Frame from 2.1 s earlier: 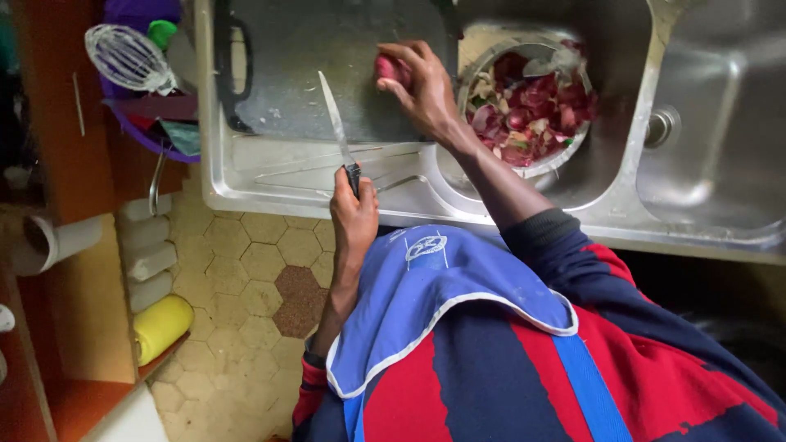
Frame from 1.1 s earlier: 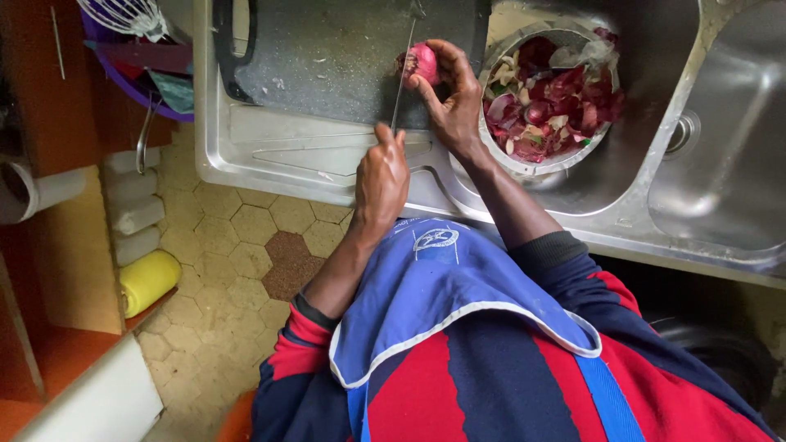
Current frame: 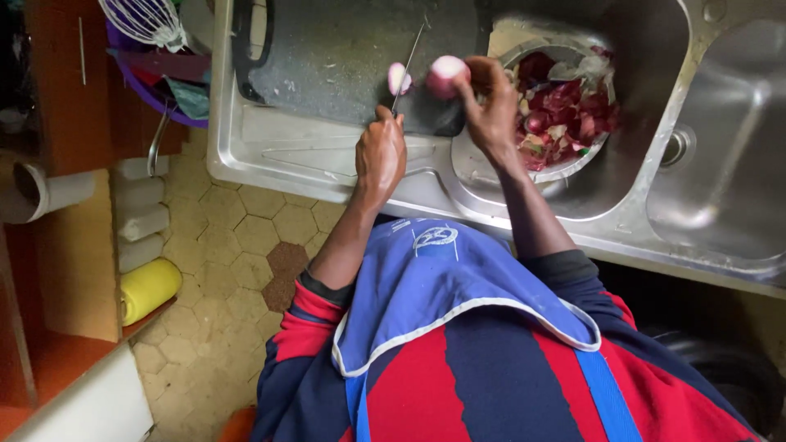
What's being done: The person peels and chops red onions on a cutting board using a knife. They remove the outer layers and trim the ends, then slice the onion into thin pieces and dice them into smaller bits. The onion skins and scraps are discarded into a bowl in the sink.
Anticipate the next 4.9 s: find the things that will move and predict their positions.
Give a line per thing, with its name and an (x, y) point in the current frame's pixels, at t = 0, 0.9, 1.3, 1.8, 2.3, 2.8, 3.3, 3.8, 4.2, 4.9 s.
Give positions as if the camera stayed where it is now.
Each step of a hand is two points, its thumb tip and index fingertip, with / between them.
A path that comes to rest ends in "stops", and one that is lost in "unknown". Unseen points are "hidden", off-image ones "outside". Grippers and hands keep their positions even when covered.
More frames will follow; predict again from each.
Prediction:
black-handled kitchen knife: (404, 80) (400, 98) (405, 102) (410, 92) (414, 75) (414, 66) (413, 68) (410, 71) (369, 98) (467, 98)
whole red onion: (447, 76) (439, 69) (428, 64) (430, 58) (430, 54) (428, 65) (430, 66) (493, 33) (551, 86) (542, 100)
left hand: (399, 117)/(388, 122) (403, 131)/(391, 138) (406, 141)/(392, 149) (410, 133)/(394, 139) (413, 113)/(400, 118) (404, 102)/(403, 104) (401, 109)/(390, 93) (408, 105)/(393, 102) (382, 129)/(373, 134) (460, 137)/(445, 140)
right hand: (451, 78)/(460, 61) (430, 78)/(451, 47) (417, 74)/(436, 38) (420, 66)/(438, 40) (422, 62)/(439, 38) (416, 75)/(435, 47) (420, 74)/(438, 45) (525, 36)/(494, 22) (584, 92)/(547, 75) (576, 107)/(534, 84)

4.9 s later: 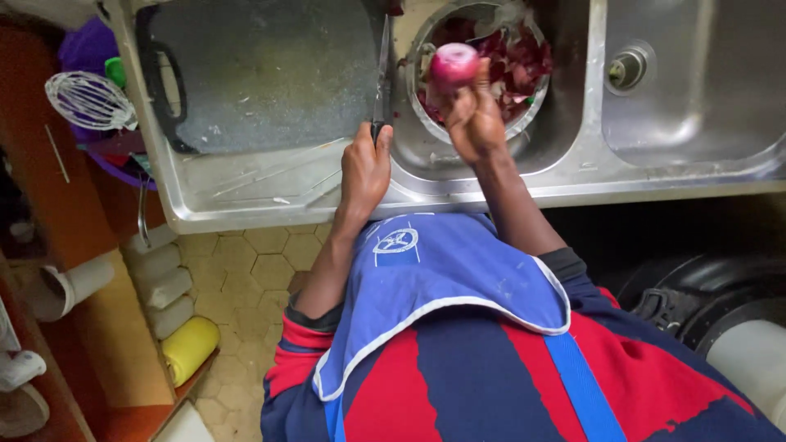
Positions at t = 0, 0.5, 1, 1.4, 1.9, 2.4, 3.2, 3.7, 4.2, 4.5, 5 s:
black-handled kitchen knife: (381, 88) (329, 89) (367, 82) (418, 67) (448, 69) (480, 51) (516, 74) (499, 34) (526, 53) (528, 63) (533, 59)
whole red onion: (453, 68) (358, 103) (394, 90) (439, 80) (467, 72) (489, 73) (508, 90) (521, 90) (538, 86) (536, 84) (531, 88)
left hand: (385, 128)/(377, 135) (336, 143)/(346, 161) (369, 127)/(374, 142) (418, 109)/(408, 127) (467, 108)/(448, 123) (489, 86)/(483, 118) (516, 109)/(487, 122) (518, 55)/(495, 76) (532, 74)/(505, 86) (532, 89)/(512, 90) (538, 83)/(507, 98)
right hand: (486, 64)/(442, 54) (381, 88)/(344, 96) (422, 82)/(384, 86) (466, 77)/(422, 74) (490, 71)/(445, 66) (510, 88)/(491, 55) (493, 99)/(508, 71) (500, 107)/(525, 74) (518, 97)/(538, 69) (517, 95)/(535, 67) (514, 94)/(530, 69)

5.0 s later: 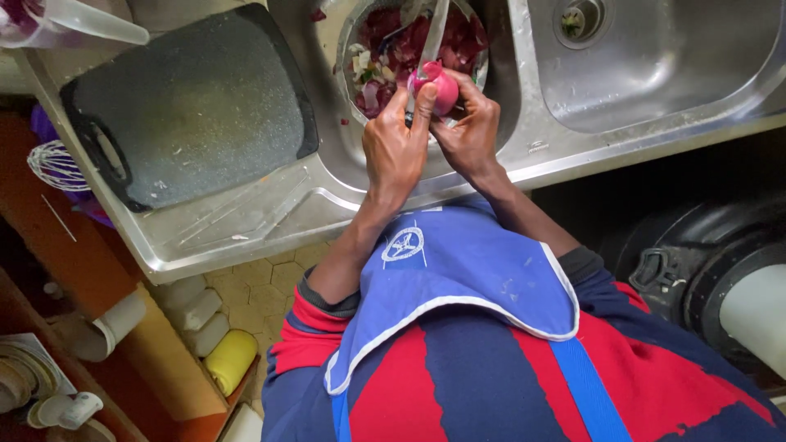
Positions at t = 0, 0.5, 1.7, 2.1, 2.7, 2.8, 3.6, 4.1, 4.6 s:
black-handled kitchen knife: (425, 64) (425, 57) (396, 50) (414, 55) (401, 53) (397, 48) (274, 162) (216, 225) (232, 163)
whole red onion: (436, 91) (440, 90) (458, 84) (449, 94) (469, 76) (467, 74) (323, 99) (207, 151) (219, 139)
left hand: (429, 93)/(417, 104) (424, 96)/(417, 103) (421, 70)/(399, 66) (434, 67)/(432, 64) (430, 62)/(403, 49) (428, 63)/(388, 21) (295, 179)/(278, 157) (239, 233)/(216, 220) (253, 197)/(244, 192)
right hand: (421, 101)/(430, 71) (430, 96)/(443, 65) (454, 107)/(465, 69) (446, 112)/(451, 75) (459, 94)/(475, 57) (455, 93)/(476, 56) (322, 122)/(327, 84) (214, 185)/(193, 129) (232, 157)/(227, 119)

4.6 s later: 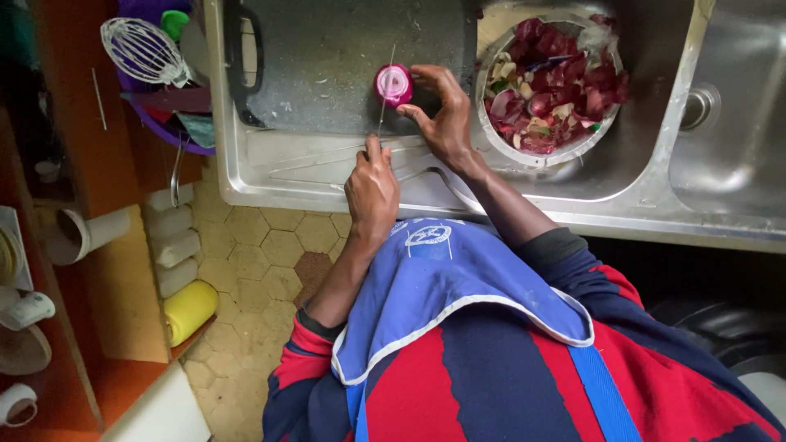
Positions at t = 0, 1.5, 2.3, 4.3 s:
black-handled kitchen knife: (383, 110) (385, 103) (368, 115) (274, 91)
red onion half: hidden (403, 83) (399, 87) (380, 68)
left hand: (388, 151)/(377, 142) (393, 133)/(382, 140) (378, 146)/(368, 154) (288, 118)/(284, 128)
right hand: (393, 105)/(413, 68) (407, 91)/(418, 60) (387, 104)/(407, 62) outside

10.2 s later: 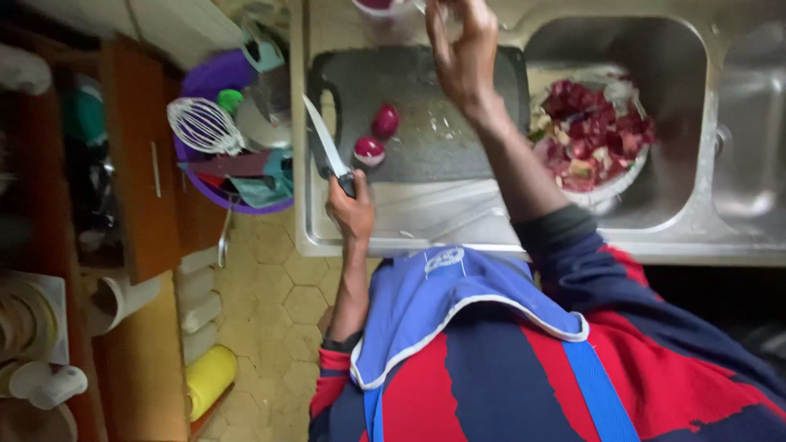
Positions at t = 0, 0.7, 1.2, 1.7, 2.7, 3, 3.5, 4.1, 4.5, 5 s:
black-handled kitchen knife: (333, 155) (332, 155) (367, 150) (393, 155) (408, 150) (416, 154) (425, 148) (425, 147) (430, 140) (435, 133)
peeled dark red onion: (386, 120) (389, 124) (408, 129) (460, 137) (444, 126) (449, 130) (445, 122) stops
left hand: (358, 172)/(351, 180) (359, 175)/(353, 179) (380, 183)/(382, 186) (400, 182)/(395, 181) (408, 180)/(405, 168) (414, 182)/(411, 172) (419, 176)/(416, 154) (418, 179)/(415, 157) (426, 176)/(421, 152) (430, 168)/(426, 147)
right hand: (434, 24)/(436, 23) (393, 132)/(380, 114) (411, 139)/(397, 113) (457, 147)/(466, 121) (457, 126)/(446, 113) (448, 142)/(457, 110) (441, 134)/(453, 104) (443, 133)/(450, 108) (443, 134)/(451, 109) (445, 126)/(450, 108)

